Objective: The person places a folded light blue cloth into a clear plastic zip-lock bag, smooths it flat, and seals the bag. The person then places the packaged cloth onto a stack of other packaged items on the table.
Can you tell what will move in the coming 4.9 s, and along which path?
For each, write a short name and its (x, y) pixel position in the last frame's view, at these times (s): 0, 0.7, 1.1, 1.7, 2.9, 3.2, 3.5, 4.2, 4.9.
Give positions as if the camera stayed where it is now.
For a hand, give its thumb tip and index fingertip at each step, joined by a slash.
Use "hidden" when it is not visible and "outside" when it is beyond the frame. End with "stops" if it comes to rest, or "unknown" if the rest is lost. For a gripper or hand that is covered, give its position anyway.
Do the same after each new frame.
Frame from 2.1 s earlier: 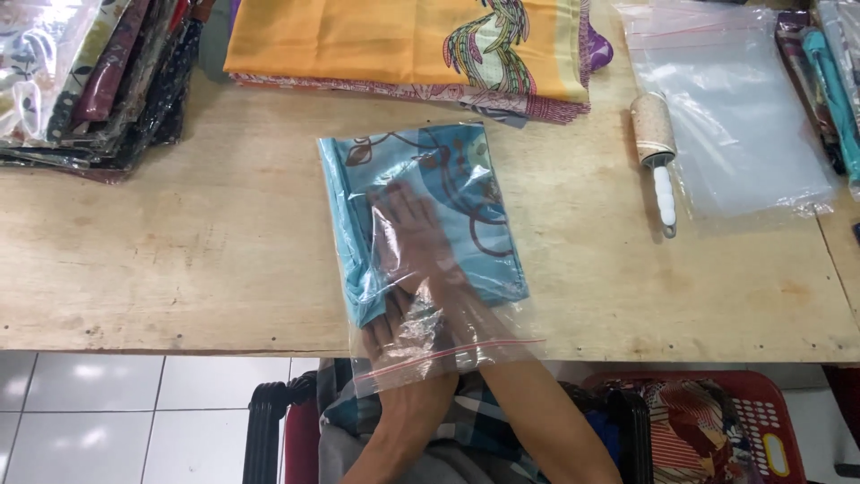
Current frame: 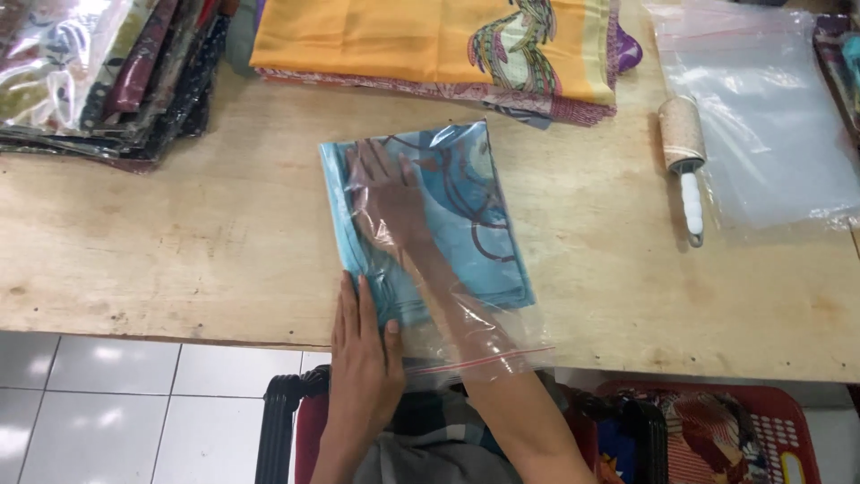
left hand: (393, 321)/(362, 276) (358, 267)/(352, 242) (401, 182)/(376, 149) (409, 190)/(378, 151) (411, 195)/(378, 152) (410, 191)/(379, 149) (423, 196)/(392, 157) (429, 198)/(401, 153) (435, 166)/(417, 122)
right hand: (361, 196)/(350, 150) (363, 200)/(358, 155) (421, 173)/(434, 136) (436, 164)/(452, 132) (459, 283)/(488, 246) (463, 315)/(495, 272) (454, 388)/(424, 381) (461, 190)/(480, 148) (445, 161)/(447, 119)

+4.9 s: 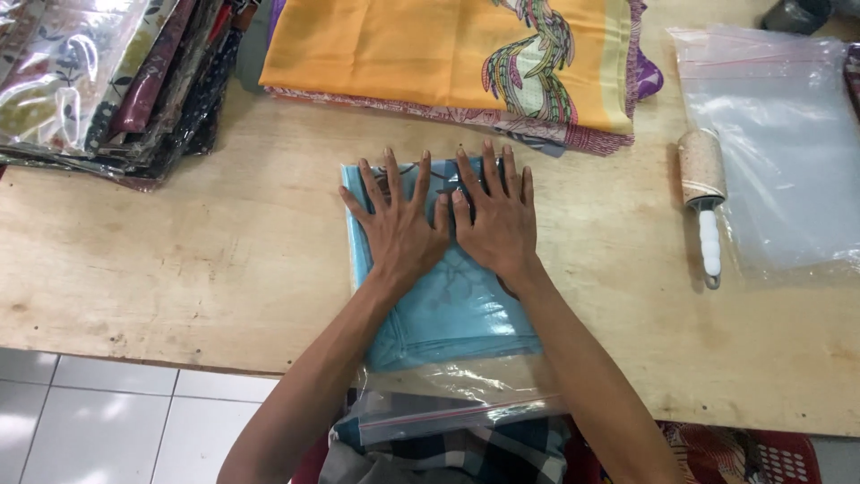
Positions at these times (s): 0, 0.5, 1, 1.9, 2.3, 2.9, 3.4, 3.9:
clear plastic zip-lock bag: (449, 293) (448, 290) (448, 288) (445, 279) stops
left hand: (443, 198)/(427, 152) (445, 200)/(429, 157) (446, 196)/(427, 156) (431, 261)/(410, 217) (384, 342)/(380, 297) (382, 403)/(379, 384) (383, 408)/(385, 392) (375, 403)/(380, 403)
right hand: (454, 193)/(458, 150) (452, 197)/(454, 155) (452, 191)/(455, 153) (456, 261)/(464, 216) (496, 285)/(487, 259) (419, 447)/(423, 409) (429, 459)/(426, 423) (443, 451)/(429, 422)

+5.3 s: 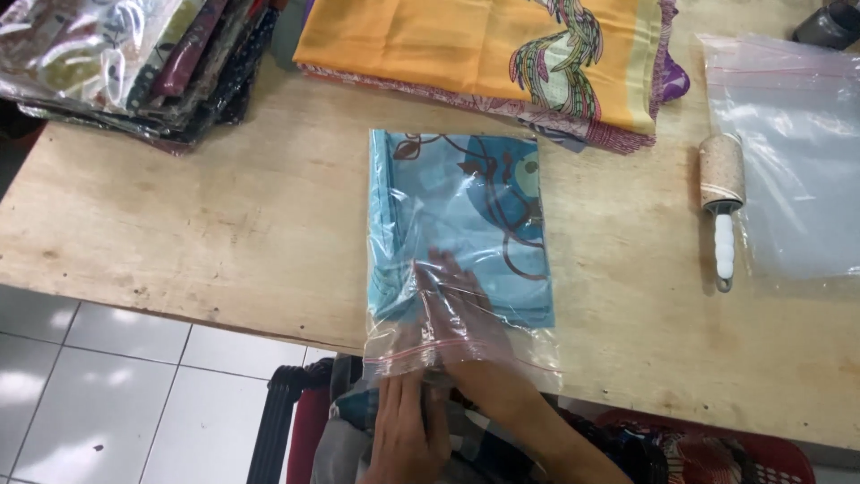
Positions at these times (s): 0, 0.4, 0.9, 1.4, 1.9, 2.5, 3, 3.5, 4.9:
folded light blue patterned cloth: (460, 229) (454, 222) (455, 222) (448, 224) (441, 227) (448, 229) (450, 228) (451, 224) (452, 242)
clear plastic zip-lock bag: (461, 254) (454, 249) (453, 248) (447, 250) (440, 252) (450, 257) (451, 256) (448, 255) (450, 264)
left hand: (436, 393)/(430, 355) (430, 364)/(407, 321) (430, 376)/(393, 303) (400, 391)/(390, 325) (426, 445)/(420, 390) (408, 293)/(407, 241) (403, 292)/(407, 244) (442, 159)/(433, 123) (453, 159)/(440, 124)
right hand: (430, 319)/(418, 274) (379, 307)/(376, 259) (402, 304)/(383, 283) (388, 324)/(372, 290) (387, 325)/(367, 288) (453, 296)/(480, 252) (435, 368)/(457, 309) (469, 161)/(486, 132) (478, 164)/(493, 129)

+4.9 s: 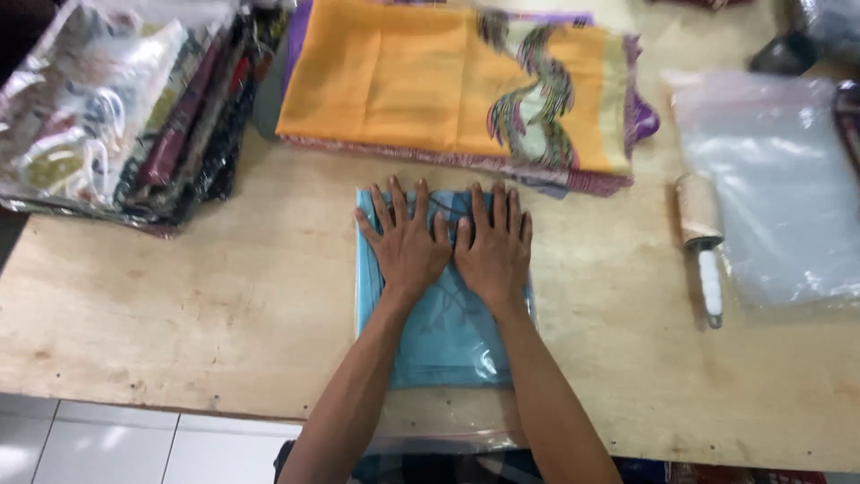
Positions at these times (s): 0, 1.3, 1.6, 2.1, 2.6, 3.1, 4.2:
folded light blue patterned cloth: (445, 285) (418, 310) (422, 341) (447, 325) stops
left hand: (439, 211)/(423, 177) (335, 320)/(334, 321) (410, 446)/(409, 442) (488, 424)/(496, 422) (445, 231)/(430, 199) (432, 216)/(425, 183) (438, 340)/(417, 288)
right hand: (464, 214)/(476, 179) (480, 284)/(474, 244) (424, 252)/(409, 221) (439, 258)/(463, 218) (457, 217)/(479, 188) (466, 216)/(478, 184) (471, 334)/(487, 290)

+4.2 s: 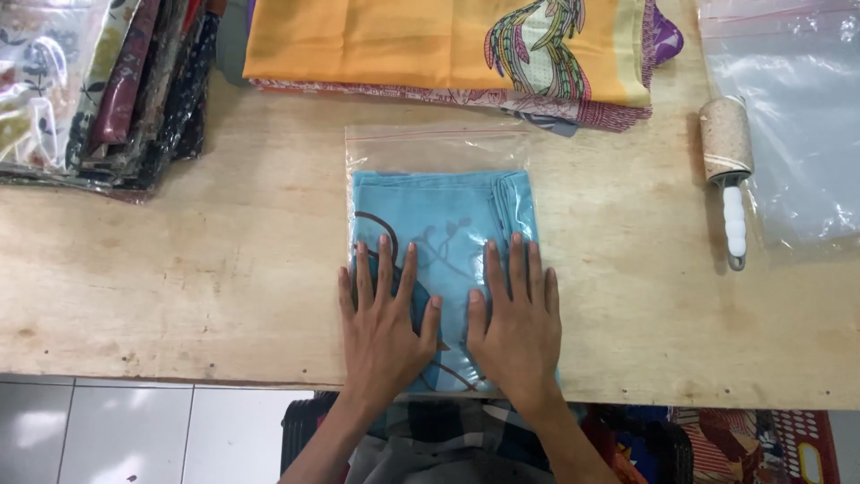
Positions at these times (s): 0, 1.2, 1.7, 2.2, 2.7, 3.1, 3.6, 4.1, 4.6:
left hand: (438, 301)/(413, 247) (463, 348)/(441, 269) (443, 236)/(435, 201) (446, 187)/(431, 144) (447, 183)/(431, 145) (380, 154)/(338, 130) (367, 136)/(363, 139) (372, 121)/(372, 134) (362, 116)/(364, 129)
right hand: (473, 293)/(489, 246) (472, 305)/(488, 253) (473, 240)/(494, 195) (461, 191)/(469, 151) (462, 190)/(469, 152) (495, 165)/(509, 140) (510, 139)/(523, 135) (528, 136)/(530, 136) (540, 131)/(539, 133)

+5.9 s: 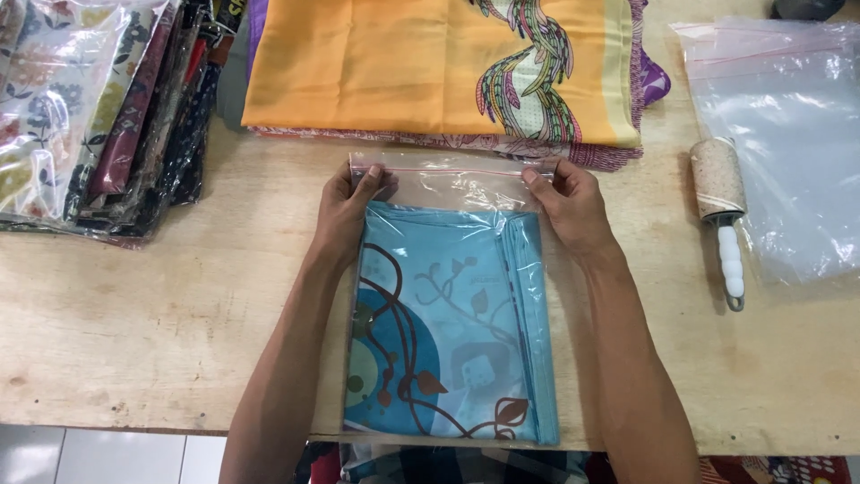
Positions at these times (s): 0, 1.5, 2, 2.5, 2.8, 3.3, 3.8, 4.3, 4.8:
folded light blue patterned cloth: (451, 320) (452, 324) (451, 329) (451, 329) (452, 328) (452, 330) (452, 329) (448, 336) (451, 337)
clear plastic zip-lock bag: (451, 300) (453, 307) (451, 311) (451, 313) (452, 312) (451, 313) (452, 313) (451, 318) (454, 320)
left hand: (379, 167)/(383, 170) (398, 178)/(398, 182) (405, 187)/(401, 187) (410, 189)/(401, 190) (410, 189)/(401, 193) (412, 187)/(404, 190) (410, 188)/(402, 190) (432, 189)/(437, 177) (434, 193)/(435, 188)
right hand: (523, 174)/(524, 179) (515, 179)/(514, 180) (510, 185)/(510, 183) (513, 181)/(510, 185) (508, 185)/(510, 186) (505, 185)/(508, 184) (500, 186)/(504, 190) (505, 193)/(503, 192) (518, 200)/(517, 195)

